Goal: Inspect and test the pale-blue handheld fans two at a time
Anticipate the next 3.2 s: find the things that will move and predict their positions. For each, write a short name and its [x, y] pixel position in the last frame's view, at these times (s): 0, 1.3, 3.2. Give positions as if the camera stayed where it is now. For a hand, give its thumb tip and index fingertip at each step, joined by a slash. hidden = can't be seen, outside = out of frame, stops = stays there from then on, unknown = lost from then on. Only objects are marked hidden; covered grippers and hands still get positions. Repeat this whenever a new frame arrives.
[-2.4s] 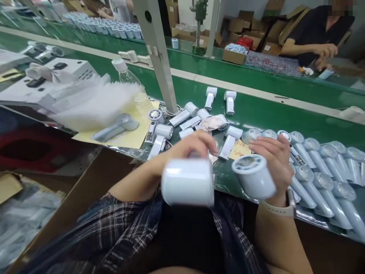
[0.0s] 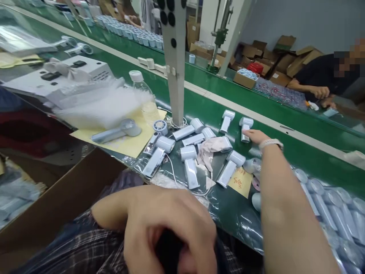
pale-blue handheld fan: [227, 120] [180, 151] [189, 167]
pale-blue handheld fan: [246, 128] [190, 149] [218, 177]
left hand: outside [162, 141]/[190, 154] [186, 177]/[196, 168]
right hand: [242, 125]/[246, 127] [186, 187]/[189, 194] [206, 192]/[215, 177]

